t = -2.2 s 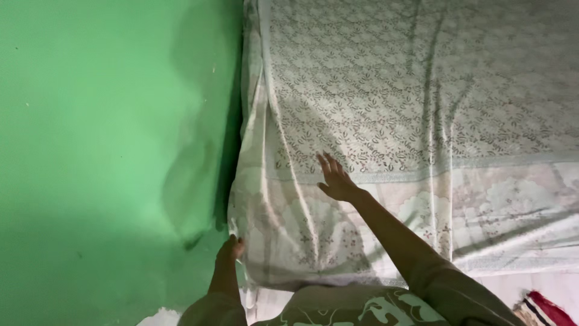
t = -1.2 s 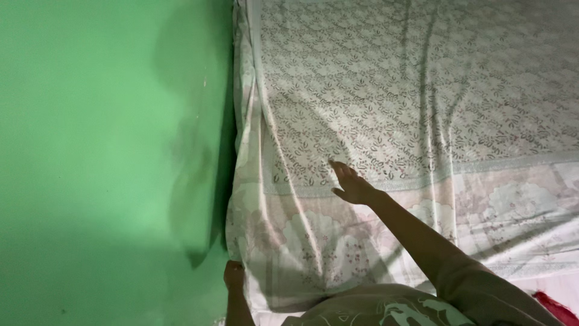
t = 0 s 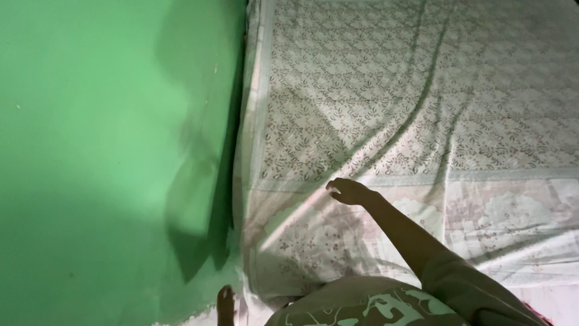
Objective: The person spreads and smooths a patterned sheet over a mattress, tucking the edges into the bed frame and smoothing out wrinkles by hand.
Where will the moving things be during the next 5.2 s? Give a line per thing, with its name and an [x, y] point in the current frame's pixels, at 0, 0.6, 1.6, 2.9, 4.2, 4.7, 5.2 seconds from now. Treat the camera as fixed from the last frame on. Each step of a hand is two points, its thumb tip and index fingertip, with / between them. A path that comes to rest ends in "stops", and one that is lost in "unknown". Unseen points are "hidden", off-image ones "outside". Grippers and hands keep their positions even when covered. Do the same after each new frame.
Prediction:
floral patterned bed sheet: [412, 131] [422, 139] [449, 125] [444, 132] [441, 96] stops
left hand: [233, 275]/[229, 277] [256, 264]/[250, 253] [308, 295]/[304, 294] [311, 307]/[311, 306] [338, 242]/[340, 225] [407, 231]/[407, 214] [503, 228]/[509, 210]
right hand: [331, 194]/[328, 188] [333, 217]/[331, 210] [402, 302]/[381, 262] [394, 293]/[393, 291] [460, 294]/[459, 292] [526, 305]/[525, 301] outside

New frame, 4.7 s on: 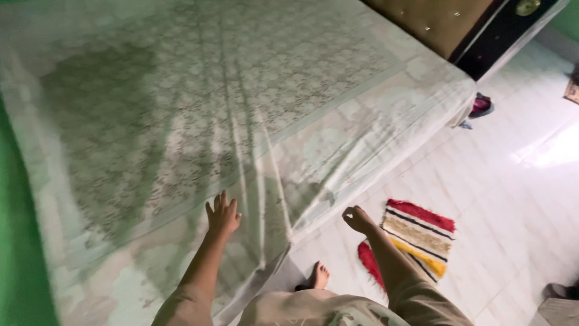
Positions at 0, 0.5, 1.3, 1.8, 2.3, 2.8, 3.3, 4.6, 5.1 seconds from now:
floral patterned bed sheet: [217, 104] [217, 104] [217, 104] [217, 104] [217, 104] [217, 104] [217, 104] [323, 54] [323, 41]
left hand: [239, 214]/[233, 199] [303, 167]/[299, 151] [333, 114]/[330, 102] [356, 107]/[351, 96] [384, 107]/[378, 98] [382, 94]/[375, 85] [382, 88]/[373, 79] [399, 119]/[383, 109] [397, 105]/[395, 105]
right hand: [340, 216]/[340, 213] [369, 165]/[366, 159] [406, 127]/[404, 122] [431, 106]/[428, 102] [457, 96]/[454, 93] [451, 82]/[448, 79] [436, 73]/[431, 63] [420, 77]/[405, 73] [421, 73]/[411, 68]

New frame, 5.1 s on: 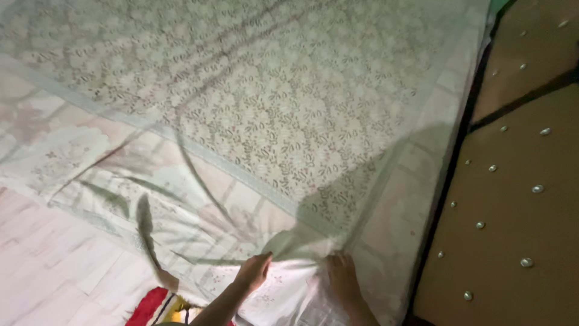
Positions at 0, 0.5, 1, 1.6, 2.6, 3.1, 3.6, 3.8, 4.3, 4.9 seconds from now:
floral patterned bed sheet: [249, 109] [221, 84] [236, 87] [251, 112] [237, 118] [231, 118] [192, 28] stops
left hand: [266, 261]/[269, 258] [285, 257]/[284, 256] [276, 278]/[286, 259] [274, 273]/[286, 262] [270, 276]/[266, 276] [271, 250]/[278, 244] [262, 248]/[267, 227] [245, 255]/[243, 233] [217, 250]/[212, 236] [151, 252]/[131, 236]
right hand: [322, 277]/[325, 257] [333, 244]/[334, 239] [343, 265]/[345, 263] [359, 290]/[360, 290] [363, 295]/[371, 305] [351, 279]/[374, 285] [328, 284]/[346, 266] [335, 292]/[357, 287] [332, 305]/[350, 284] [292, 228]/[297, 207]

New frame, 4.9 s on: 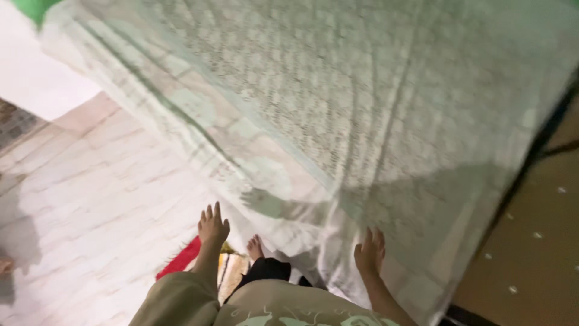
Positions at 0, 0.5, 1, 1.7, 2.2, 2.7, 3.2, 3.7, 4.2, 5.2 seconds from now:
floral patterned bed sheet: [335, 100] [335, 100] [335, 100] [335, 100] [335, 100] [335, 100] [335, 100] [204, 7] [205, 16] [204, 4]
left hand: [229, 219]/[218, 200] [166, 153]/[152, 130] [124, 115]/[109, 94] [62, 51]/[50, 29] [46, 31]/[38, 9] [60, 33]/[53, 11] [84, 24]/[82, 8] [83, 13]/[91, 19] [97, 22]/[101, 21] [68, 8]/[72, 13]
right hand: [359, 243]/[369, 224] [277, 174]/[281, 156] [230, 128]/[231, 112] [164, 65]/[166, 49] [122, 55]/[125, 38] [123, 32]/[127, 17] [134, 27]/[140, 13] [117, 29]/[127, 18] [107, 24]/[117, 12] [119, 36]/[128, 27]

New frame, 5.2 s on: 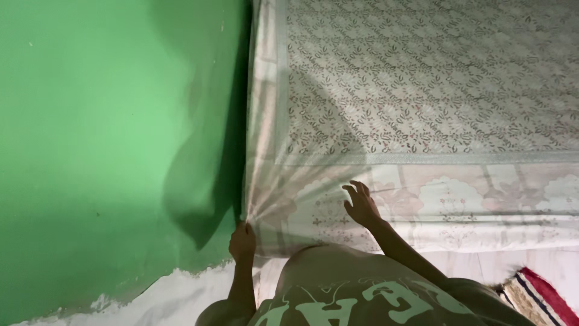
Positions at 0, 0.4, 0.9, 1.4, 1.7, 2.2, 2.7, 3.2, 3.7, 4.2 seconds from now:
floral patterned bed sheet: [421, 104] [427, 109] [437, 103] [440, 104] [445, 103] [434, 71] stops
left hand: [248, 223]/[246, 224] [250, 226]/[245, 226] [276, 257]/[281, 232] [277, 253]/[277, 252] [275, 266]/[275, 257] [303, 207]/[303, 188] [351, 196]/[353, 180] [442, 197]/[443, 175] [509, 198]/[514, 176] [545, 165]/[550, 145]
right hand: [346, 203]/[344, 187] [348, 202]/[346, 185] [346, 200]/[346, 182] [348, 201]/[346, 186] [348, 202]/[347, 187] [363, 198]/[365, 181] [407, 206]/[414, 188] [490, 221]/[497, 198] [562, 240]/[577, 218] outside

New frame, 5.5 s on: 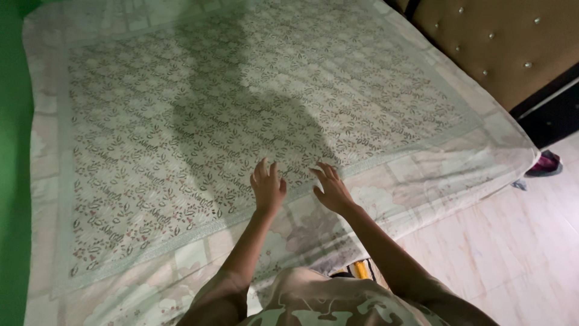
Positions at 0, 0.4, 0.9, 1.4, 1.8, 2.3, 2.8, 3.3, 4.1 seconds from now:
left hand: [281, 180]/[274, 163] [294, 168]/[284, 152] [308, 155]/[296, 140] [297, 165]/[283, 150] [292, 168]/[279, 154] [289, 161]/[280, 144] [282, 148]/[274, 132] [308, 133]/[302, 119] [321, 67]/[313, 51]
right hand: [315, 188]/[311, 168] [323, 175]/[317, 156] [329, 147]/[321, 130] [315, 147]/[305, 131] [315, 147]/[306, 136] [317, 153]/[309, 143] [308, 137]/[301, 123] [343, 106]/[339, 97] [360, 31]/[352, 22]

